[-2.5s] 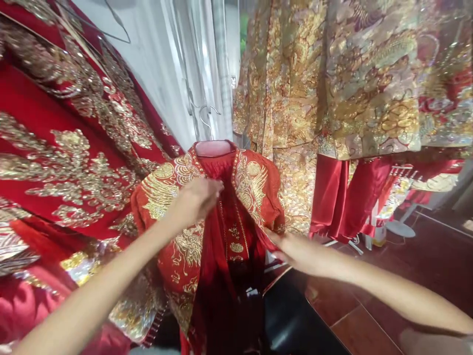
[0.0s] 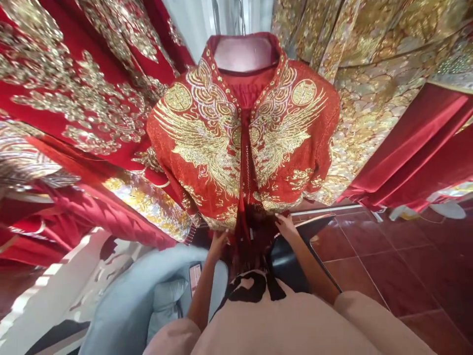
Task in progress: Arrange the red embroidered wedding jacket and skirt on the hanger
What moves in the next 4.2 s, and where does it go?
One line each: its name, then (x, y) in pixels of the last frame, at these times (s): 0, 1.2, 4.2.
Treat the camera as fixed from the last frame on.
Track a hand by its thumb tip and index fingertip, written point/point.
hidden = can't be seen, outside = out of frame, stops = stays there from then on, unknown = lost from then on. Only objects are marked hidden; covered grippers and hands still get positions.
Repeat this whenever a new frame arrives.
red jacket with gold embroidery: (244, 148) (245, 143) (241, 163)
left hand: (228, 230)/(227, 229) (247, 226)/(244, 225) (245, 235)/(237, 235)
right hand: (276, 216)/(279, 211) (253, 229)/(256, 219) (313, 100)/(324, 84)

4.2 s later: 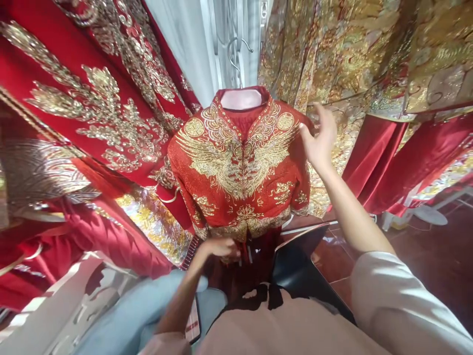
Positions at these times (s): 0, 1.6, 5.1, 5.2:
red jacket with gold embroidery: (241, 176) (248, 168) (310, 253) (309, 253)
red pleated skirt: (250, 266) (250, 266) (248, 193) (247, 192)
left hand: (248, 242)/(240, 244) (199, 142)/(189, 121) (240, 150)/(238, 153) (240, 155)/(239, 159)
right hand: (292, 126)/(298, 115) (266, 147)/(267, 147) (330, 253)/(327, 258) unknown

